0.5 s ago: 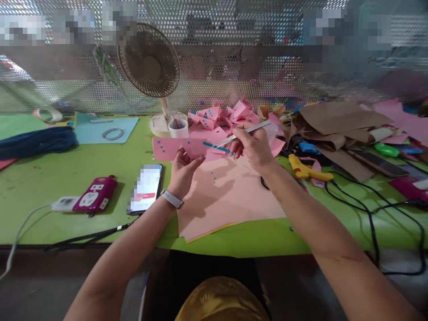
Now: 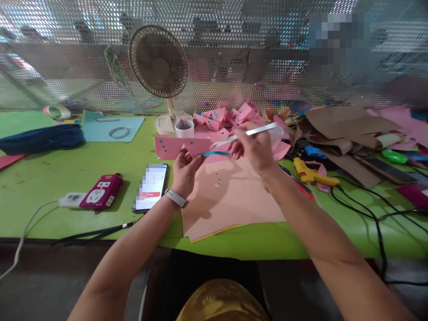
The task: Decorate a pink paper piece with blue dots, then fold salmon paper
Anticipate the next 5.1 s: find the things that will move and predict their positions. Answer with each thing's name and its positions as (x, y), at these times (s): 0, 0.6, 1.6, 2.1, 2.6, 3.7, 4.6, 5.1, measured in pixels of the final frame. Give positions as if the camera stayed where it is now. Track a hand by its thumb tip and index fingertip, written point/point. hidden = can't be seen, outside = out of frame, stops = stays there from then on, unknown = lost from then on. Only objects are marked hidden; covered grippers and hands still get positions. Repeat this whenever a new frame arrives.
pink paper piece with blue dots: (182, 146) (185, 147) (175, 146) (180, 147) (181, 149) (186, 152) stops
thin blue paper strip: (216, 153) (217, 157) (217, 158) (220, 178) (243, 153) (233, 156) stops
metal tweezers: (246, 134) (241, 158) (258, 143) (245, 163) (289, 146) (242, 168) (239, 173) (238, 174)
left hand: (205, 156)/(194, 149) (206, 156)/(197, 150) (199, 152)/(188, 146) (200, 155)/(192, 147) (201, 155)/(194, 150) (204, 159)/(199, 154) stops
right hand: (238, 124)/(238, 134) (223, 161)/(225, 155) (269, 129)/(256, 142) (235, 162)/(234, 165) (276, 138)/(268, 135) (231, 166)/(231, 168) (227, 172)/(226, 171) (226, 174)/(224, 172)

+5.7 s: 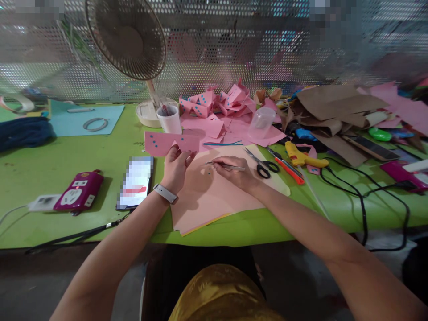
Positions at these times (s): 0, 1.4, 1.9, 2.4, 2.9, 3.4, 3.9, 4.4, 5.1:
pink paper piece with blue dots: (173, 143) (181, 145) (194, 149) (195, 148) (196, 149) stops
metal tweezers: (227, 166) (243, 149) (243, 152) (245, 152) (245, 151) (246, 152) (245, 153) stops
left hand: (192, 152)/(187, 145) (199, 154)/(196, 148) (209, 158)/(210, 153) (209, 158)/(210, 156) (211, 158)/(212, 158) stops
right hand: (214, 166)/(210, 165) (229, 144)/(229, 143) (228, 148)/(226, 146) (227, 149)/(227, 146) (228, 151)/(227, 147) stops

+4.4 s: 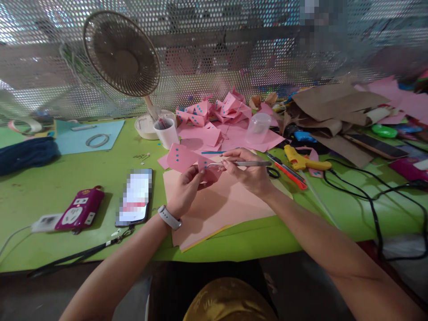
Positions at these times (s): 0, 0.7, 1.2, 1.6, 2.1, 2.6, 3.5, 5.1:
yellow hot glue gun: (302, 160) (302, 160) (302, 160) (302, 160) (302, 160) (302, 160) (302, 160) (322, 142)
left hand: (207, 169)/(209, 171) (208, 169)/(209, 170) (207, 169)/(207, 172) (207, 169)/(209, 171) (206, 168)/(208, 170) (207, 170)/(209, 173) (204, 169)/(206, 170) (201, 166)/(199, 172)
right hand: (223, 164)/(222, 158) (223, 165)/(222, 159) (217, 165)/(216, 157) (217, 167)/(214, 158) (216, 167)/(215, 158) (221, 162)/(220, 151) (224, 155)/(224, 140) (313, 161)/(316, 151)

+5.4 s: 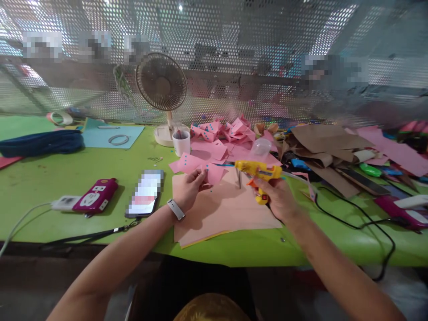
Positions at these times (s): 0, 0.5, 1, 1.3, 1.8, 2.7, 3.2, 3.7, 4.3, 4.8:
yellow hot glue gun: (259, 172) (236, 173) (235, 175) (235, 175) (235, 175) (236, 175) (237, 174) (236, 176) (237, 175) (265, 163)
right hand: (252, 179)/(253, 179) (231, 182)/(234, 182) (230, 184)/(232, 182) (230, 185)/(233, 183) (230, 185)/(231, 182) (230, 184)/(231, 181) (230, 184)/(232, 181) (230, 185)/(230, 179) (230, 184)/(231, 181) (255, 174)/(256, 171)

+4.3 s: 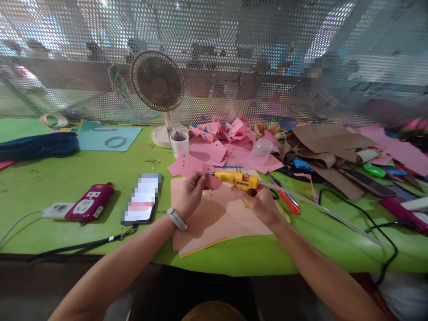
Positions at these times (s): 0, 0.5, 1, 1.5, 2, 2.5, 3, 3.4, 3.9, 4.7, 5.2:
pink paper piece with blue dots: (198, 167) (200, 169) (197, 169) (195, 168) (196, 168) (195, 168) (198, 168) (205, 171) (211, 174) stops
metal tweezers: hidden (241, 179) (241, 179) (241, 179) (243, 177) (244, 175) (262, 172) (253, 180) (255, 182) stops
yellow hot glue gun: (239, 181) (271, 170) (308, 175) (301, 188) stops
left hand: (210, 175)/(210, 181) (208, 173)/(208, 180) (209, 174)/(206, 178) (205, 170)/(203, 174) (205, 171)/(205, 176) (203, 171)/(204, 176) (207, 173)/(207, 178) (214, 177)/(213, 183) (221, 183)/(218, 187) stops
right hand: (231, 189)/(232, 185) (258, 178)/(259, 175) (310, 181)/(307, 169) (302, 184)/(295, 173) (234, 184)/(237, 185) (246, 172)/(244, 171) (248, 165)/(247, 165) (244, 170)/(241, 175) (239, 174)/(241, 170) stops

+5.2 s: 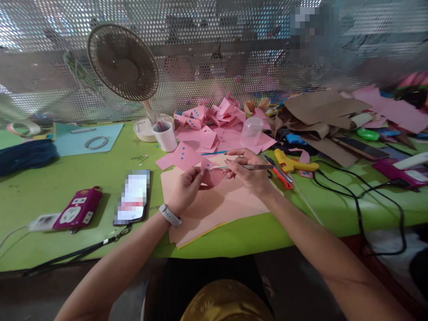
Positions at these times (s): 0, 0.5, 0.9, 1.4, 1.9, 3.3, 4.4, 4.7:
metal tweezers: (242, 167) (247, 166) (241, 172) (238, 173) (238, 174) (240, 174) (233, 177) (233, 174)
right hand: (226, 161)/(227, 155) (229, 157)/(230, 155) (219, 167)/(219, 165) (215, 171)/(215, 166) (216, 171)/(216, 166) (217, 170)/(216, 166) (215, 173)/(213, 167) (213, 173)/(211, 166)

